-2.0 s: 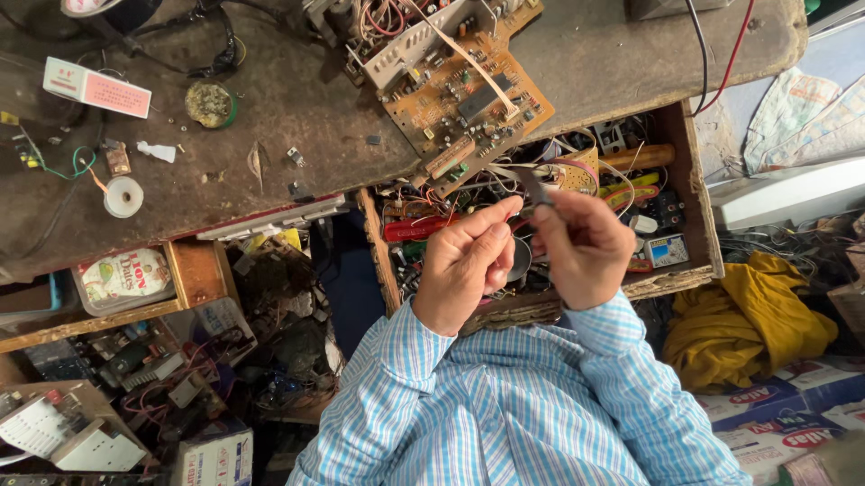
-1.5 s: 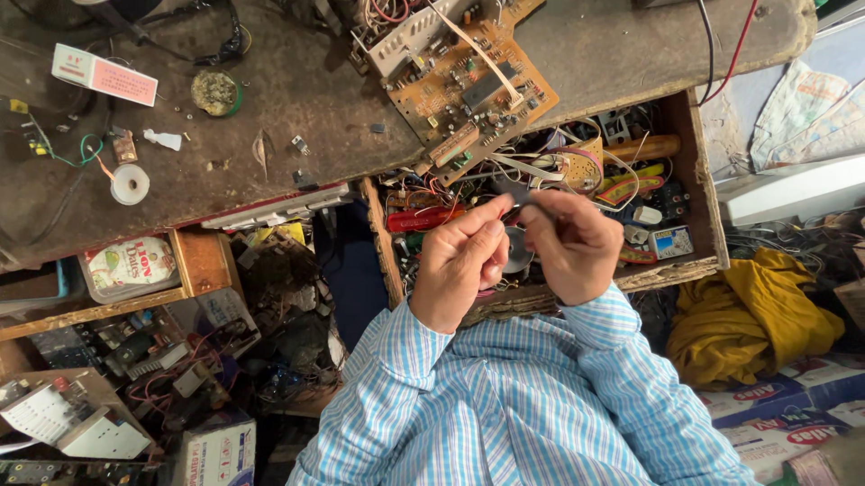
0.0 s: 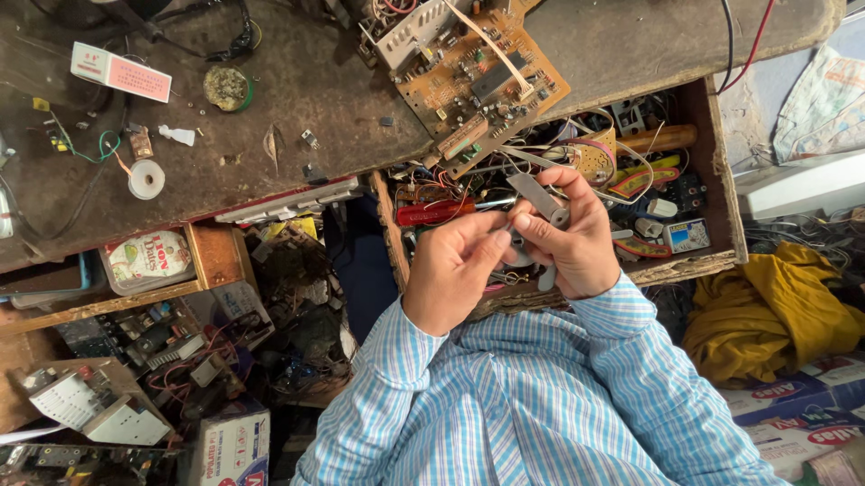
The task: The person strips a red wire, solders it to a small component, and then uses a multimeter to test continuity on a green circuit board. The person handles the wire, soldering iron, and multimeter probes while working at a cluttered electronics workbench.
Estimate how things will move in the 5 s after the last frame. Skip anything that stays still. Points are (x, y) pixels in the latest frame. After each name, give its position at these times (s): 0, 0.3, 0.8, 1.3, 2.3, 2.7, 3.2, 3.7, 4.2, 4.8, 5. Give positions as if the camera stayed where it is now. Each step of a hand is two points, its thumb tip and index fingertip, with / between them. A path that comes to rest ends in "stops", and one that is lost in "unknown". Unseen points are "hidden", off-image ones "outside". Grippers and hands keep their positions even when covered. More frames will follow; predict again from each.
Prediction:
short red wire: (510, 228) (503, 227) (509, 226) (508, 227) (497, 213) (502, 215) stops
flat metal blade: (539, 200) (555, 188) (528, 221) (525, 214) (549, 228) (542, 226) (549, 210) (548, 217) (544, 222) (549, 218) (543, 226)
right hand: (524, 215)/(540, 178) (562, 199)/(565, 183) (540, 219)/(545, 206) (534, 216)/(539, 204) (542, 230)/(555, 224) (535, 227)/(549, 223) (543, 217)/(548, 210) (540, 220)/(548, 214) (537, 224)/(546, 216) (542, 219)/(550, 213) (535, 229)/(544, 221)

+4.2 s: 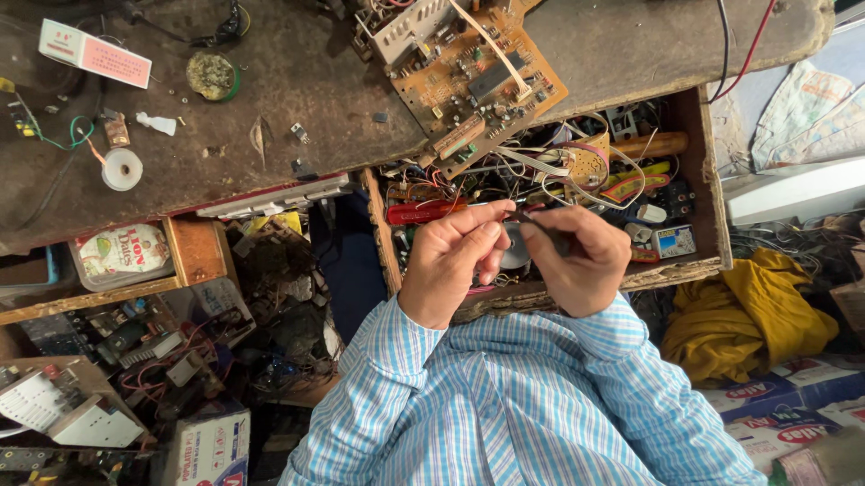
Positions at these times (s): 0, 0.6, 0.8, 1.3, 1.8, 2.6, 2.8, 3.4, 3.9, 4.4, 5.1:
short red wire: (501, 219) (500, 220) (501, 219) (506, 222) (505, 220) (507, 223) (508, 222) (506, 223) (506, 225) (510, 230) (484, 232)
flat metal blade: (537, 225) (542, 221) (535, 229) (545, 215) (543, 229) (549, 213) (544, 222) (540, 208) (533, 211) (531, 213) (590, 192)
left hand: (494, 225)/(513, 206) (493, 227)/(511, 208) (493, 228)/(512, 206) (495, 231)/(515, 211) (504, 232)/(514, 206) (502, 235)/(515, 211) (501, 231)/(514, 209) (498, 234)/(515, 212) (501, 239)/(510, 213) (506, 245)/(511, 220) (484, 247)/(485, 219)
right hand: (530, 227)/(539, 220) (534, 222)/(543, 216) (528, 232)/(537, 224) (540, 219)/(548, 214) (536, 229)/(546, 223) (542, 217)/(549, 212) (535, 224)/(544, 219) (536, 219)/(544, 213) (532, 221)/(538, 215) (531, 224)/(537, 218) (587, 200)/(592, 193)

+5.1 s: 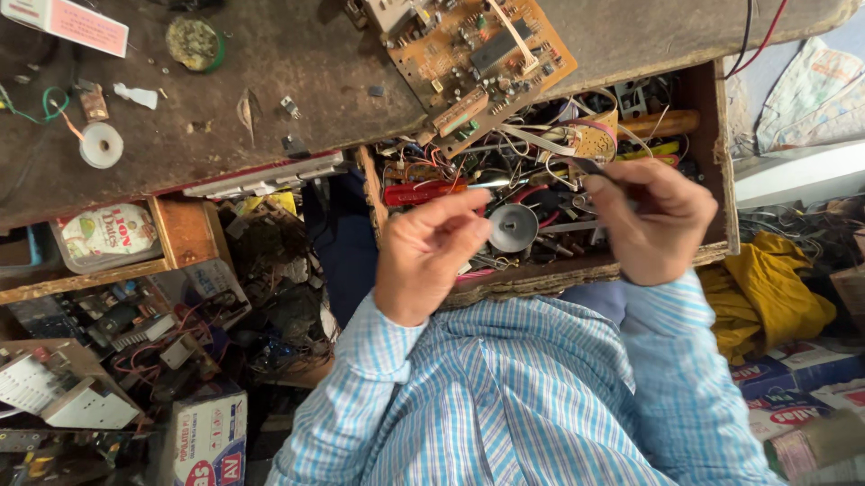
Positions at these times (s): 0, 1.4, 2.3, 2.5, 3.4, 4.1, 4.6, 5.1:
short red wire: (484, 213) (441, 214) (486, 224) (490, 230) (401, 209) (277, 230) (271, 322) (254, 320)
flat metal blade: (595, 171) hidden (567, 123) stops
wooden drawer full of tools: (546, 186) (546, 186) (546, 186) (546, 186) (577, 189) (555, 136) stops
left hand: (484, 229)/(486, 199) (437, 225)/(446, 206) (480, 229)/(483, 216) (484, 229)/(488, 220) (394, 214)/(388, 207) (266, 245)/(269, 239) (264, 333)/(266, 327) (250, 331)/(250, 325)
right hand: (592, 180)/(598, 173) (557, 259)/(540, 251) (514, 229)/(504, 209) (508, 230)/(501, 218) (599, 278)/(608, 274) (241, 84)/(244, 17) unknown

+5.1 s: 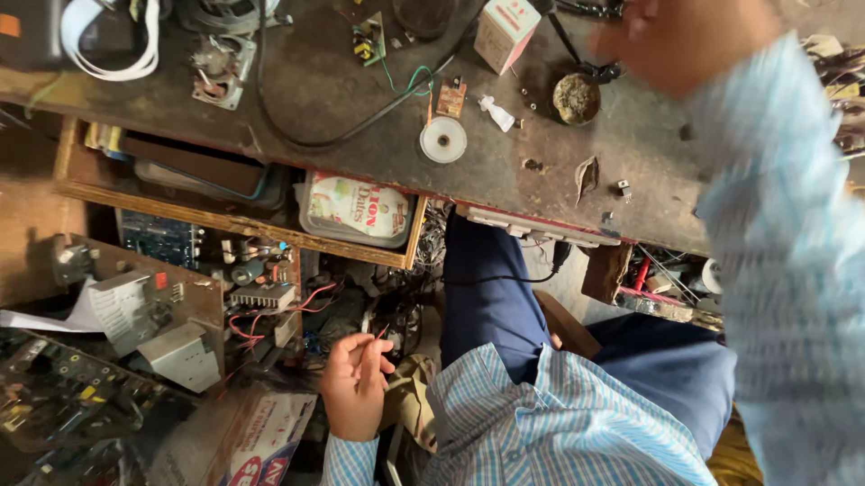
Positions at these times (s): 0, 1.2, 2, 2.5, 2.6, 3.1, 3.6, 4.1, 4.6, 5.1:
short red wire: (381, 333) (720, 355) (721, 386) (721, 382) (718, 381) (720, 386) (668, 352) (486, 314) (503, 294) (507, 208)
round green flux tin: (577, 99) (722, 354) (711, 356) (706, 354) (706, 354) (707, 357) (691, 357) (568, 140) (645, 112) (645, 112)
left hand: (376, 344)/(372, 336) (710, 360)/(711, 353) (710, 387)/(724, 380) (711, 384)/(713, 375) (710, 384)/(711, 376) (712, 389)/(710, 381) (659, 354)/(654, 347) (491, 330)/(486, 308) (507, 309)/(498, 296) (510, 239)/(507, 226)

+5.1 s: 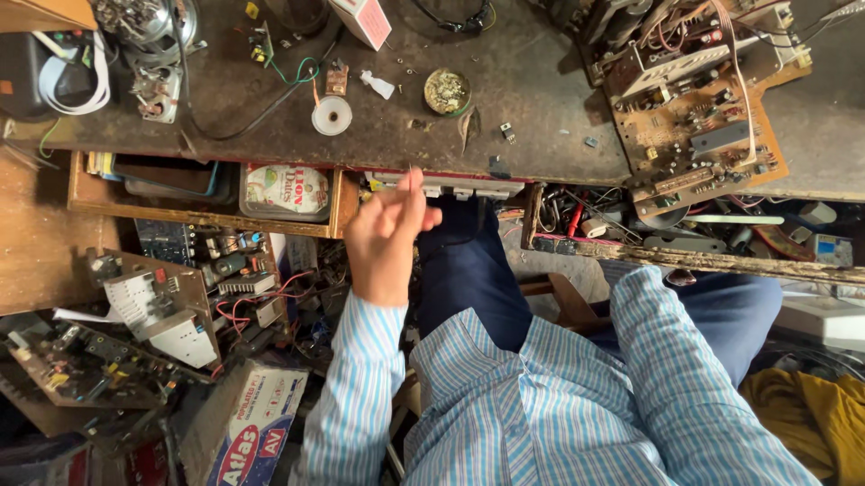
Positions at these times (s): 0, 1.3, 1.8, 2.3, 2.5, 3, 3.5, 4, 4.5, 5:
short red wire: (412, 167) hidden hidden hidden (380, 100) (387, 109) (382, 96) stops
yellow soldering iron: hidden (844, 370) (839, 346) (647, 181) (611, 127) (605, 94) (505, 93) (498, 93) (487, 87) (548, 79)
small pink and white box: (361, 19) (381, 31) hidden hidden hidden hidden hidden hidden hidden hidden
left hand: (418, 195)/(420, 185) (382, 16)/(367, 36) unknown
right hand: (615, 239)/(618, 235) outside/(852, 358) (853, 376)/(818, 347) (658, 236)/(674, 202) (629, 129)/(633, 122) (629, 99)/(622, 93) (526, 100)/(526, 79) (518, 103)/(518, 83) (504, 97)/(503, 81) (579, 78)/(569, 73)

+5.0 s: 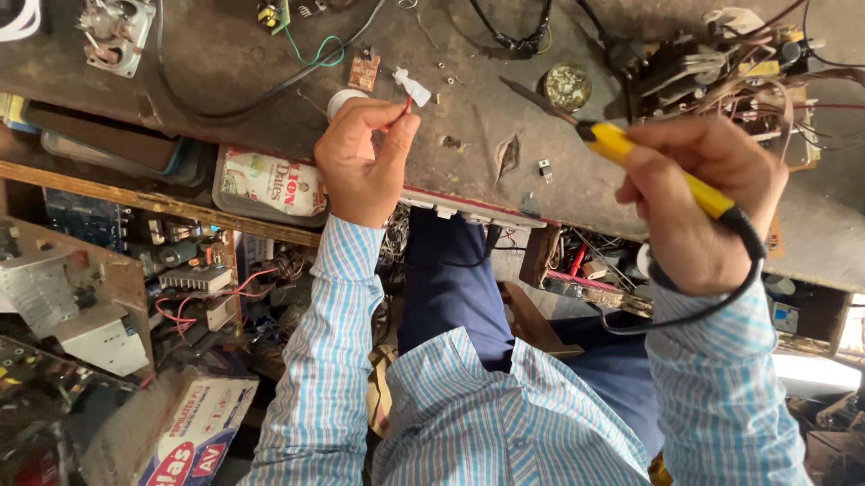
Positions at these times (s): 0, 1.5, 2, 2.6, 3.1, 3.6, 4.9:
short red wire: (408, 105) (692, 278) (686, 284) stops
yellow soldering iron: (612, 140) (717, 426) (695, 405) (688, 401) stops
left hand: (412, 119)/(404, 113) (688, 280)/(684, 277) (677, 285)/(676, 279) stops
right hand: (649, 150)/(635, 140) (717, 445)/(740, 432) (691, 417)/(718, 407) (682, 413)/(712, 404) stops

